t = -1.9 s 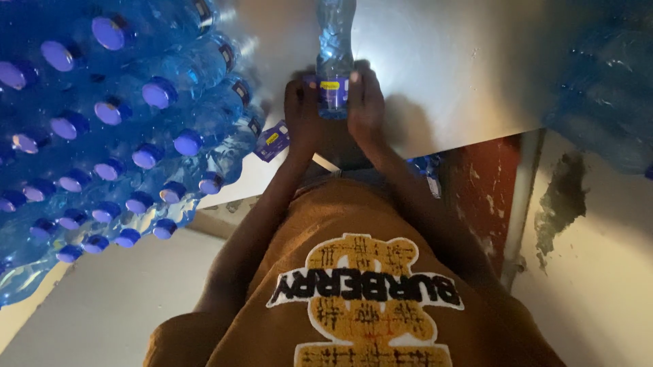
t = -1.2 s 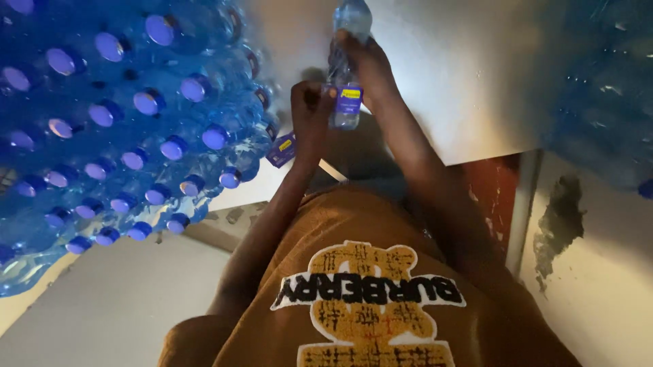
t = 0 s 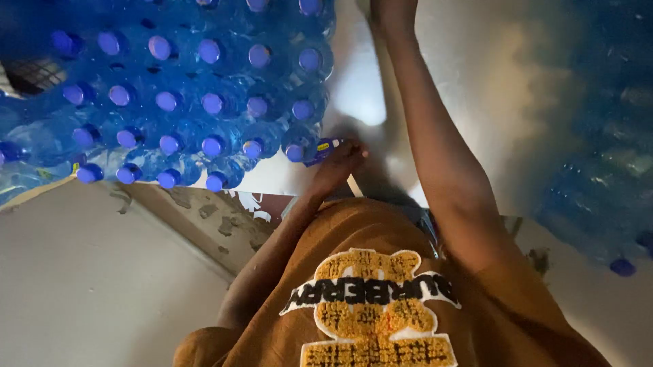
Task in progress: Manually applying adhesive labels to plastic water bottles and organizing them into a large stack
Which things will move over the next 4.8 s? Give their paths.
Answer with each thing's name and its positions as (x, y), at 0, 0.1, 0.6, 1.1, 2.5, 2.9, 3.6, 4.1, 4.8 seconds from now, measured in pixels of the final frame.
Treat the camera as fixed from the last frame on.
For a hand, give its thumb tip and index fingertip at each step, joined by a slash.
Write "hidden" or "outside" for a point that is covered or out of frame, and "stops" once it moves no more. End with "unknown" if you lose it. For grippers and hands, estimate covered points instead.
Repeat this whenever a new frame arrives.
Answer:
purple and yellow label: hidden hidden (323, 142) (361, 162) (437, 198) (402, 179) (408, 175) (620, 209) (475, 131)
white backing paper strip: hidden hidden hidden hidden hidden hidden (394, 147) (377, 187) (377, 187)
left hand: (366, 150)/(363, 147) (359, 166)/(358, 157) (328, 178)/(332, 172) (366, 155)/(370, 142) (430, 198)/(433, 192) (379, 146)/(379, 146) (399, 155)/(395, 158) (498, 98)/(501, 60) (502, 59)/(482, 58)
right hand: outside (358, 34)/(363, 35) (336, 136)/(340, 133) (367, 167)/(369, 161) (449, 198)/(438, 193) (409, 182)/(408, 184) (428, 181)/(433, 174) (613, 252)/(604, 248) (493, 140)/(491, 139)

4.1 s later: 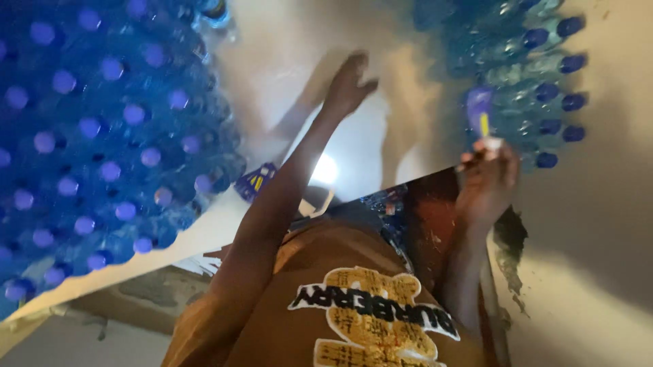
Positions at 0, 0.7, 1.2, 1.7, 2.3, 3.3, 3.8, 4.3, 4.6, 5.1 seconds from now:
clear water bottle with blue cap: hidden (339, 54) (334, 87) (334, 87) (330, 84) (332, 83) (276, 50) hidden hidden hidden
purple and yellow label: (482, 114) (360, 109) (339, 124) (337, 120) (331, 113) (320, 114) hidden hidden hidden hidden
left hand: (377, 81)/(365, 53) (357, 50)/(344, 56) (327, 118)/(317, 117) (323, 111)/(319, 111) (318, 102)/(320, 102) (306, 88)/(305, 96) (271, 122)/(278, 123) (285, 170)/(285, 173) (261, 200)/(262, 202) (260, 187)/(258, 179)
right hand: (497, 150)/(491, 150) (375, 110)/(377, 110) (351, 118)/(349, 120) (349, 116)/(356, 110) (342, 105)/(341, 102) (334, 61)/(322, 67) (260, 57)/(270, 43) unknown

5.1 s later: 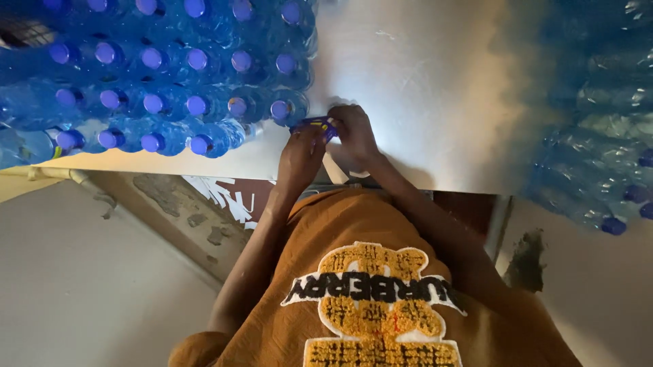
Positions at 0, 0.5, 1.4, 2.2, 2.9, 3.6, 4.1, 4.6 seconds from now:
clear water bottle with blue cap: hidden hidden hidden hidden hidden (467, 52) (417, 63) (417, 63)
purple and yellow label: (318, 126) (356, 140) (385, 143) (439, 148) (517, 91) (469, 115) (413, 99) (409, 98)
left hand: (320, 140)/(321, 132) (353, 127)/(354, 117) (376, 125)/(374, 129) (424, 139)/(428, 140) (481, 113)/(500, 59) (482, 61)/(466, 51) (400, 86)/(393, 85) (396, 101)/(385, 101)
right hand: (327, 126)/(324, 122) (369, 128)/(366, 121) (407, 141)/(405, 142) (436, 155)/(444, 147) (512, 123)/(524, 118) (481, 119)/(478, 118) (426, 105)/(423, 107) (426, 93)/(426, 103)

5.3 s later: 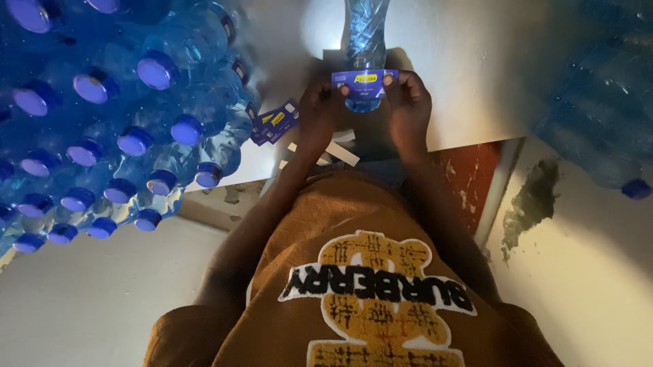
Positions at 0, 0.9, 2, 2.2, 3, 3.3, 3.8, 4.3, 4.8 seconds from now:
clear water bottle with blue cap: (365, 39) (336, 41) (348, 60) (323, 52) (232, 6) stops
purple and yellow label: (364, 84) (326, 83) (319, 121) (274, 92) hidden hidden hidden hidden hidden
purple and yellow label: hidden hidden hidden hidden (278, 123) (271, 139) (325, 153) (341, 186) (452, 169)
left hand: (347, 85)/(342, 92) (311, 79)/(316, 80) (294, 103)/(305, 83) (252, 86)/(273, 70) (267, 163)/(270, 158) (285, 164)/(281, 148) (318, 129)/(310, 118) (342, 176)/(335, 166) (350, 169)/(348, 154)
right hand: (386, 76)/(386, 86) (334, 112)/(342, 49) (338, 89)/(334, 44) (305, 84)/(314, 50) (288, 116)/(294, 101) (291, 118)/(291, 113) (348, 156)/(349, 140) (357, 179)/(356, 180) (477, 179)/(476, 174)

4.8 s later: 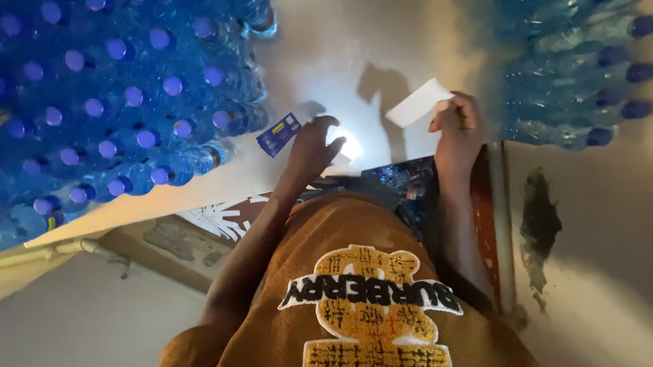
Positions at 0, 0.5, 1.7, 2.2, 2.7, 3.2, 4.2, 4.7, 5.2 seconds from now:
clear water bottle with blue cap: hidden hidden (556, 18) (349, 64) (349, 62) (349, 62) (335, 58) (329, 44) (282, 34)
purple and yellow label: (419, 103) (382, 111) (493, 84) (369, 91) (360, 95) (356, 88) (331, 86) (326, 87) hidden
left hand: (341, 136)/(339, 124) (363, 110)/(368, 109) (548, 41)/outside (358, 49)/(342, 62) (344, 94)/(338, 95) (343, 86)/(338, 95) (329, 87)/(319, 87) (305, 66)/(312, 75) (283, 117)/(287, 121)
right hand: (441, 106)/(440, 104) (383, 116)/(388, 107) (529, 89)/(535, 84) (392, 84)/(391, 83) (372, 85)/(375, 85) (368, 77)/(369, 80) (344, 65)/(337, 57) (329, 41)/(316, 31) (278, 59)/(283, 13)

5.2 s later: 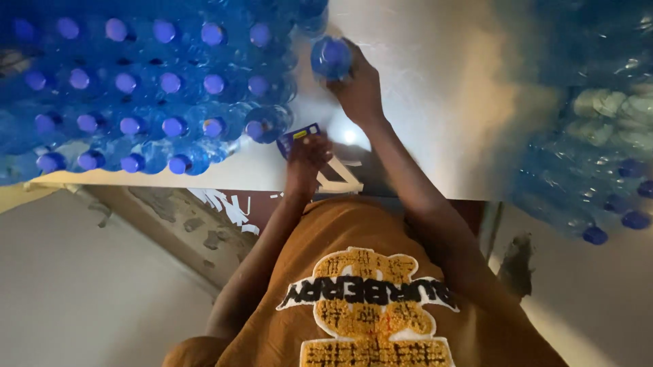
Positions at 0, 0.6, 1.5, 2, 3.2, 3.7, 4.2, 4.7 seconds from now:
clear water bottle with blue cap: (333, 59) (312, 56) (312, 56) (312, 56) (312, 56) (312, 56) hidden hidden
clear water bottle with blue cap: hidden hidden hidden hidden hidden hidden (549, 176) (463, 115)
purple and yellow label: hidden (297, 145) (346, 160) (370, 155) (378, 164) (411, 180) (561, 267) (470, 183)
left hand: (309, 135)/(311, 138) (278, 160)/(281, 159) (348, 142)/(344, 130) (373, 161)/(373, 150) (376, 153)/(376, 145) (388, 156)/(376, 160) (519, 173)/(540, 143) (474, 135)/(458, 113)
right hand: (320, 80)/(339, 39) (310, 139)/(318, 127) (366, 156)/(360, 148) (370, 160)/(369, 164) (389, 173)/(391, 156) (433, 189)/(435, 182) (554, 292)/(554, 282) (474, 198)/(487, 197)

